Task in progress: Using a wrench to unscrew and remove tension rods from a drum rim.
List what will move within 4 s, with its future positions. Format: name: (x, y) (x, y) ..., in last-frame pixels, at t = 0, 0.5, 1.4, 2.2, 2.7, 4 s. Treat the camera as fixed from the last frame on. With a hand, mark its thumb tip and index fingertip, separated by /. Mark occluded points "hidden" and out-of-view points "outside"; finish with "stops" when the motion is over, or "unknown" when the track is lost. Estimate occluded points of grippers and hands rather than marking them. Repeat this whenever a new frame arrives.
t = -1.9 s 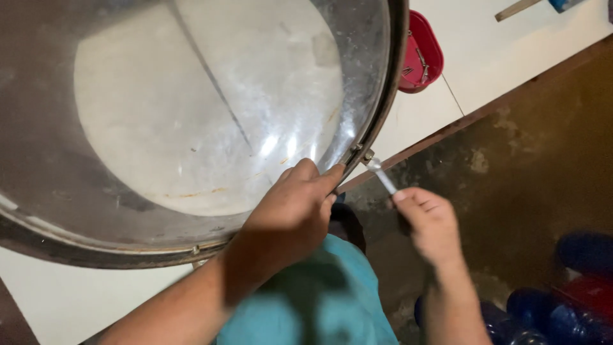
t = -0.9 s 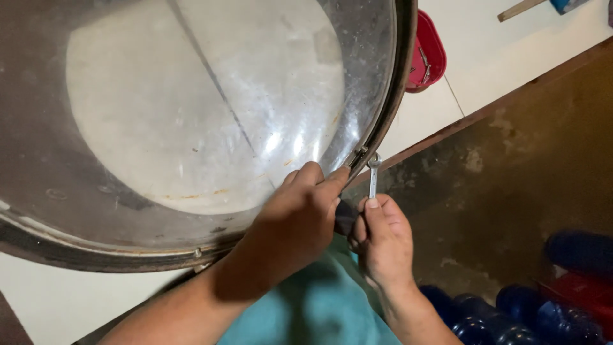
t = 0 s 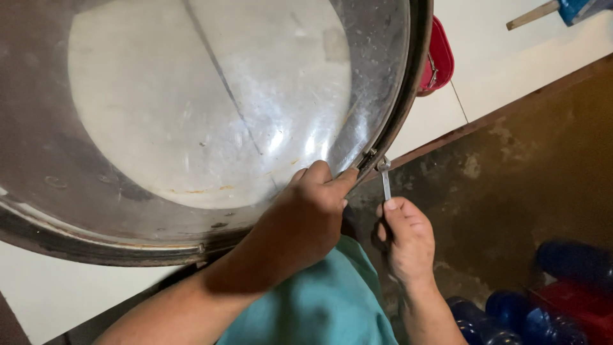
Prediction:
large drum with clear head and metal rim: (196, 105) (194, 105) (190, 108) (194, 102) (205, 95) (204, 94)
small silver combination wrench: (387, 186) (385, 186) (381, 187) (397, 145) (393, 189) (377, 187)
left hand: (331, 204)/(354, 187) (332, 201)/(352, 190) (328, 198)/(357, 171) (334, 203)/(354, 183) (341, 202)/(353, 170) (338, 205)/(358, 168)
right hand: (389, 201)/(380, 215) (387, 201)/(377, 214) (381, 201)/(369, 215) (412, 136)/(406, 135) (400, 201)/(395, 219) (379, 204)/(366, 218)

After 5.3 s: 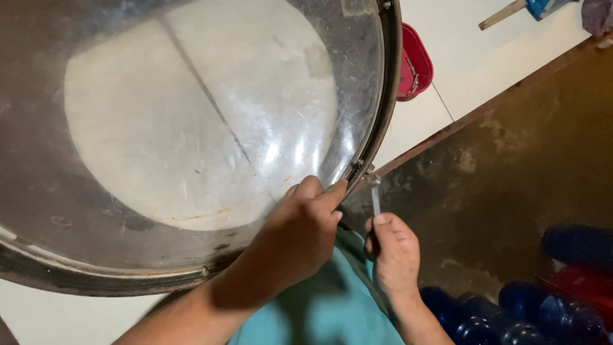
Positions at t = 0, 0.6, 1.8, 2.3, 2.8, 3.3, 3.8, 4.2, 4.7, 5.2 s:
large drum with clear head and metal rim: (182, 127) (179, 128) (231, 130) (238, 128) (241, 132) (238, 130) (240, 138) (239, 135) (239, 138) (237, 142)
small silver combination wrench: (375, 201) (372, 194) (412, 156) (389, 187) (381, 187) (377, 187) (375, 187) (376, 188) (381, 190) (381, 190)
right hand: (379, 217)/(367, 229) (375, 208)/(363, 222) (427, 167)/(423, 169) (404, 198)/(395, 204) (397, 197)/(391, 206) (393, 202)/(388, 212) (387, 202)/(380, 210) (387, 203)/(382, 212) (392, 205)/(391, 217) (393, 206)/(391, 219)

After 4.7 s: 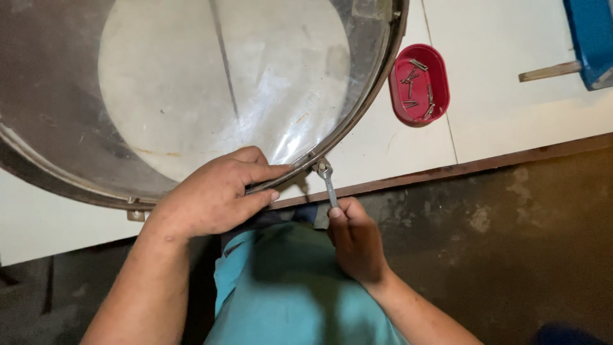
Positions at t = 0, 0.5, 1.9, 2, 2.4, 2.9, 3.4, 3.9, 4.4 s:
large drum with clear head and metal rim: (190, 86) (186, 89) (196, 98) (196, 96) (194, 97) (198, 92) (206, 70) (206, 50) (201, 41)
small silver combination wrench: (331, 193) (331, 192) (327, 191) (326, 190) (338, 184) (375, 142) (337, 199) (319, 195) (344, 181)
left hand: (272, 197)/(298, 170) (270, 197)/(299, 169) (273, 196)/(297, 168) (272, 196)/(297, 167) (273, 197)/(296, 170) (274, 195)/(296, 166) (296, 191)/(312, 147) (293, 183)/(312, 145) (284, 183)/(315, 151)
right hand: (336, 210)/(333, 223) (336, 211)/(332, 224) (330, 208)/(326, 219) (330, 207)/(326, 217) (350, 199)/(346, 199) (391, 145)/(392, 146) (347, 218)/(339, 220) (317, 214)/(310, 214) (356, 187)/(357, 195)

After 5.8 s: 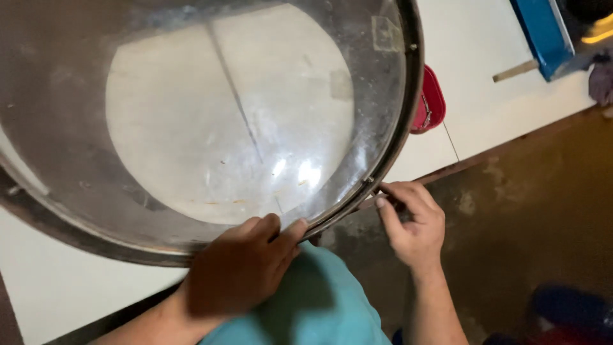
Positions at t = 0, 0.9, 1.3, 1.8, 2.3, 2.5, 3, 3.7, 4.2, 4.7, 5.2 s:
large drum with clear head and metal rim: (206, 113) (206, 127) (206, 129) (213, 129) (216, 127) (218, 128) (216, 122) (240, 124) (230, 123) (227, 122) (232, 124)
small silver combination wrench: (381, 195) hidden hidden hidden hidden hidden (380, 188) (369, 181) (401, 230) (390, 206) (380, 207)
left hand: (295, 251)/(302, 222) (298, 251)/(302, 227) (292, 248)/(294, 241) (290, 249)/(301, 240) (297, 252)/(298, 246) (297, 252)/(299, 246) (305, 249)/(300, 246) (298, 248)/(304, 232) (298, 248)/(298, 249) (298, 248)/(297, 248) (300, 251)/(307, 232)
right hand: (381, 197)/(382, 186) (382, 191)/(391, 189) (369, 196)/(384, 183) (366, 188)/(371, 187) (377, 198)/(383, 188) (377, 194)/(381, 189) (379, 185)/(381, 179) (369, 193)/(375, 187) (407, 231)/(394, 221) (392, 216)/(385, 217) (380, 217)/(374, 226)

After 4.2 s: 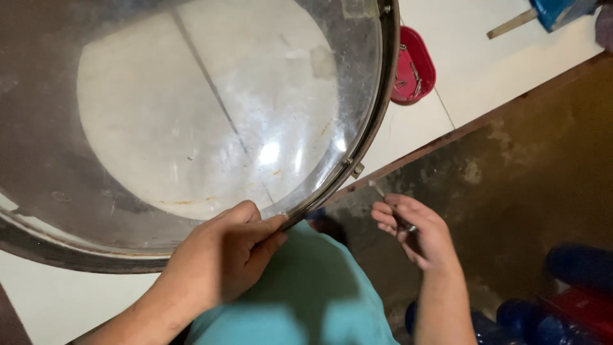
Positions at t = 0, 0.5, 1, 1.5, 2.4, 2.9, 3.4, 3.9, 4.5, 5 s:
large drum with clear head and metal rim: (187, 115) (184, 113) (190, 118) (195, 118) (203, 123) (206, 124) (203, 124) (201, 122) (198, 119) (194, 117)
small silver combination wrench: (393, 208) (377, 185) (366, 187) (362, 186) (360, 187) (374, 168) (370, 170) (379, 148) (385, 150) (385, 170)
left hand: (277, 239)/(278, 239) (277, 239)/(276, 239) (279, 242)/(287, 221) stops
right hand: (399, 208)/(386, 199) (378, 195)/(372, 197) (366, 197)/(362, 207) (360, 197)/(353, 206) (357, 194)/(351, 212) (381, 173)/(394, 178) (378, 173)/(371, 172) (379, 155)/(386, 136) (400, 149)/(395, 132) (397, 174)/(396, 173)

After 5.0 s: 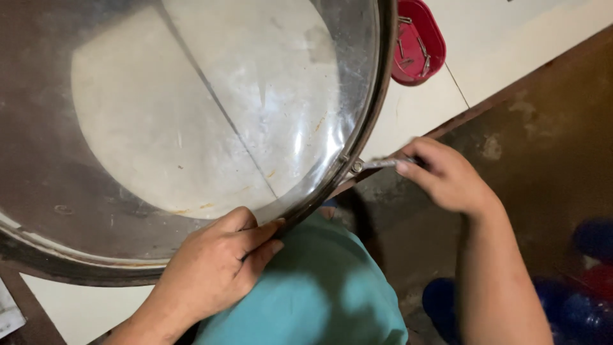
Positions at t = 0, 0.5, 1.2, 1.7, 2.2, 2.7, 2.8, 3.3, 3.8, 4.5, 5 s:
large drum with clear head and metal rim: (182, 121) (185, 124) (196, 133) stops
small silver combination wrench: (386, 163) (384, 154) (372, 137) (374, 159) (371, 122) (370, 116) (372, 118) (380, 161) (375, 179) (374, 179) (396, 191)
left hand: (275, 247)/(282, 224) (276, 247)/(284, 223) (371, 249)/(365, 204) (381, 228)/(349, 170) (382, 228)/(356, 171) (382, 228)/(350, 164) (381, 228)/(350, 162) (374, 233)/(351, 166) (367, 225)/(351, 176) (404, 195)/(410, 188) (413, 210)/(417, 203)
right hand: (399, 166)/(399, 164) (398, 149)/(410, 125) (398, 95)/(404, 103) (405, 162)/(409, 168) (403, 79)/(402, 98) (393, 71)/(395, 87) (404, 76)/(403, 90) (404, 168)/(389, 154) (386, 195)/(378, 200) (395, 208)/(389, 214) (418, 224)/(398, 197)

